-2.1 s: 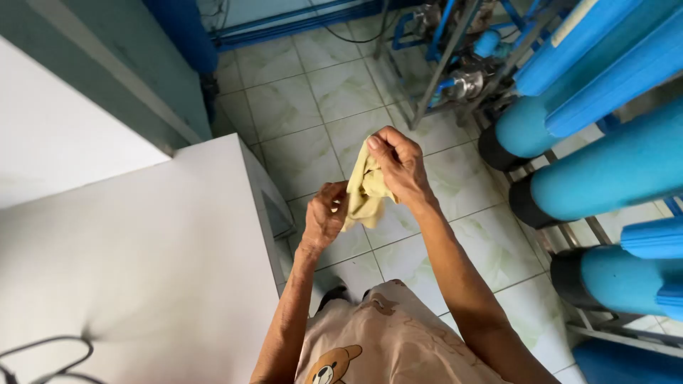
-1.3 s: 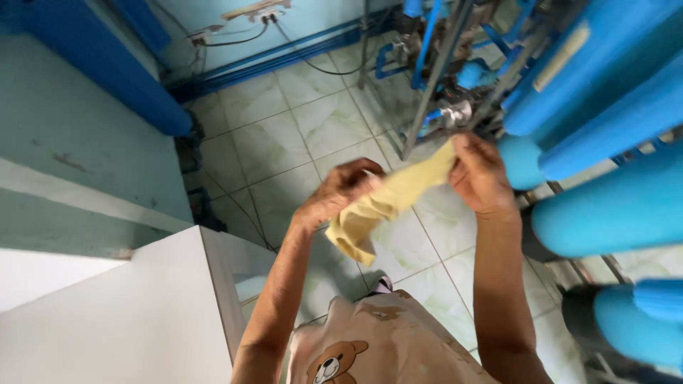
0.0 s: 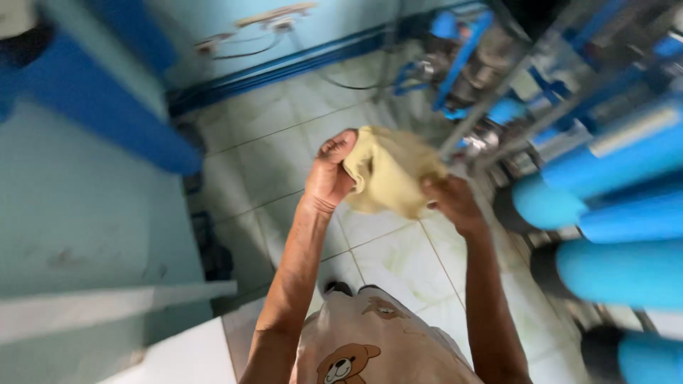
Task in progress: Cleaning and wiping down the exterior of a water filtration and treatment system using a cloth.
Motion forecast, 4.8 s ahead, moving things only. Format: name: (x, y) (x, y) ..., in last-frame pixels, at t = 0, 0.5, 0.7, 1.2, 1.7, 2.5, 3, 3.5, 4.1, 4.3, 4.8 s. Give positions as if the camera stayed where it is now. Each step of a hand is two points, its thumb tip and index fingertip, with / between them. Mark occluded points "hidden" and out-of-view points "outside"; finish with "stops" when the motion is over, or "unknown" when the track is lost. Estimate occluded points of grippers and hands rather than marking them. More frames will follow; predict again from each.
yellow cleaning cloth: (391, 173) (468, 220) (496, 226) (540, 187) (530, 161) (547, 157) (577, 127) (609, 114) (642, 66) (593, 102) outside
left hand: (351, 138)/(359, 139) (467, 183)/(467, 183) (469, 195)/(473, 191) (527, 182)/(535, 183) (513, 156)/(519, 155) (515, 165)/(517, 162) (549, 119)/(553, 117) (553, 128)/(555, 124) (592, 67)/(602, 49) (550, 113)/(557, 103) (623, 78)/(643, 51)
right hand: (428, 185)/(427, 188) (498, 223)/(482, 211) (513, 231)/(506, 216) (549, 190)/(550, 181) (559, 153)/(561, 150) (547, 160)/(551, 156) (587, 124)/(599, 123) (594, 113)/(610, 111) (625, 62)/(652, 64) (574, 97)/(594, 100) outside

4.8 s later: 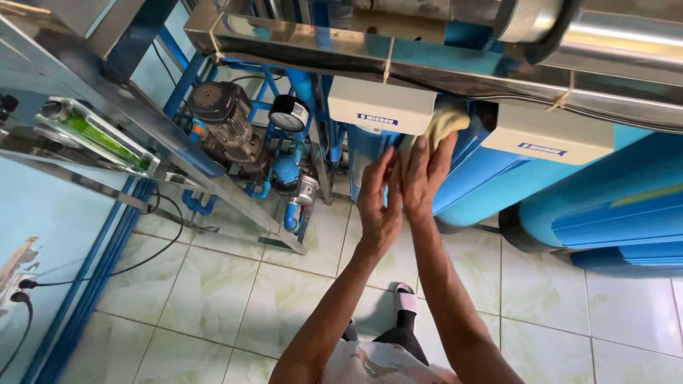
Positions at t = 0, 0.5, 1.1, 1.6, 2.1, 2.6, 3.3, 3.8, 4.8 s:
yellow cleaning cloth: (440, 128) (397, 176) (409, 152) (414, 152) (411, 154) (404, 158) (372, 225) (323, 181) (361, 181)
left hand: (397, 177)/(387, 149) (387, 214)/(387, 196) (395, 200)/(395, 188) (389, 201)/(388, 186) (391, 204)/(393, 192) (379, 194)/(380, 178) (346, 213)/(342, 201) (365, 185)/(343, 167) (384, 189)/(381, 179)
right hand: (424, 139)/(431, 125) (397, 186)/(400, 173) (409, 165)/(409, 152) (408, 168)/(405, 149) (403, 174)/(402, 161) (393, 164)/(410, 152) (380, 195)/(386, 184) (362, 242)/(356, 202) (422, 236)/(408, 205)

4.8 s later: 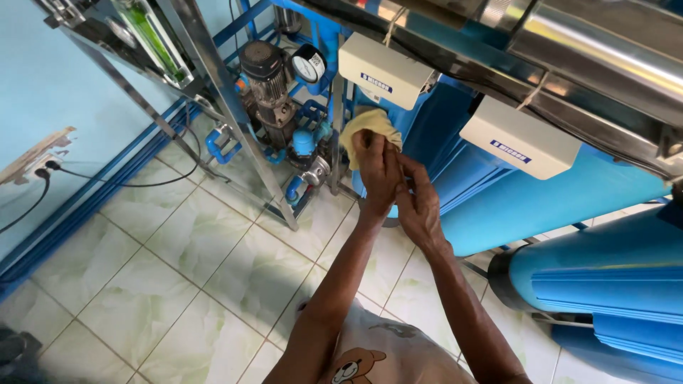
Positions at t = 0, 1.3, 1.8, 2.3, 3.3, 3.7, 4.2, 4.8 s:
yellow cleaning cloth: (368, 130) (356, 117) (350, 102) (370, 105) (381, 111) (361, 153) (360, 145) (353, 186)
left hand: (386, 143)/(386, 135) (387, 133)/(377, 118) (371, 116)/(376, 106) (376, 115)/(381, 102) (385, 132)/(379, 115) (360, 155)/(371, 155) (376, 164)/(376, 152) (365, 195)/(364, 197)
right hand: (403, 187)/(400, 156) (399, 171)/(399, 140) (368, 156)/(375, 132) (367, 148)/(378, 130) (356, 144)/(366, 118) (356, 177)/(359, 167) (379, 186)/(378, 177) (351, 200)/(359, 191)

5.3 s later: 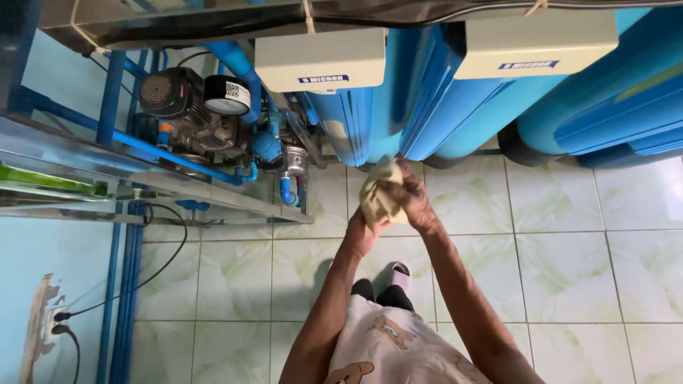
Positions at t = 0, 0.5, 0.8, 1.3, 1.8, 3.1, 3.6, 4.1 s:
yellow cleaning cloth: (382, 194) (393, 145) (382, 182) (397, 156) (372, 195) (393, 133) (383, 144) (386, 140)
left hand: (379, 213)/(381, 197) (364, 173)/(371, 163) (370, 201)/(370, 193) (389, 181)/(390, 167) (363, 204)/(362, 200) (353, 160)/(316, 119) (354, 148)/(314, 114) (353, 149)/(314, 118)
right hand: (385, 185)/(383, 173) (393, 144)/(402, 130) (386, 173)/(387, 167) (413, 143)/(407, 127) (389, 180)/(383, 181) (410, 117)/(403, 93) (398, 109)/(391, 100) (387, 139)/(387, 137)

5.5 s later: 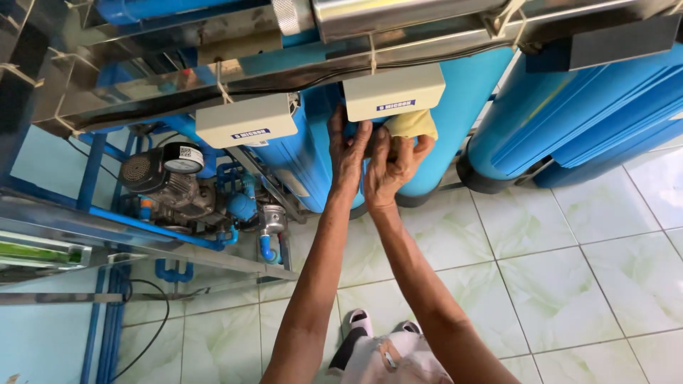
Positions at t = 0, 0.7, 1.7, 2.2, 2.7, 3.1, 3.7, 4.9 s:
yellow cleaning cloth: (410, 127) (421, 213) (384, 157) (397, 149) (396, 142) (397, 135) (387, 131) (414, 143)
left hand: (367, 123)/(347, 102) (394, 187)/(396, 173) (412, 157)/(385, 140) (420, 131)/(391, 127) (452, 122)/(413, 114) (423, 128)/(393, 125) (427, 121)/(397, 113) (447, 127)/(416, 128)
right hand: (385, 131)/(396, 123) (402, 181)/(404, 171) (416, 134)/(425, 95) (416, 133)/(428, 102) (459, 126)/(468, 97) (452, 133)/(443, 131) (457, 138)/(451, 136) (461, 136)/(467, 130)

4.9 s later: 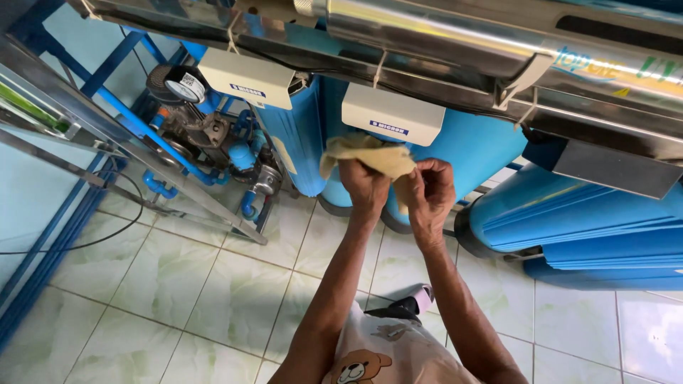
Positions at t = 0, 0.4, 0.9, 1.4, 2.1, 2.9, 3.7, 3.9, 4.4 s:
yellow cleaning cloth: (369, 158) (377, 161) (380, 167) (377, 168) (423, 172) (413, 157) (400, 174) (390, 222) (330, 152)
left hand: (401, 157)/(375, 145) (407, 159)/(386, 149) (409, 169)/(393, 162) (402, 164)/(387, 157) (410, 185)/(410, 167) (397, 185)/(395, 170) (395, 193)/(394, 184) (386, 223)/(389, 221) (324, 143)/(315, 122)
right hand: (413, 171)/(420, 168) (414, 174)/(420, 171) (415, 182)/(421, 180) (412, 184)/(419, 179) (451, 149)/(458, 125) (426, 142)/(429, 133) (411, 140)/(414, 136) (397, 186)/(397, 185) (347, 183)/(344, 165)

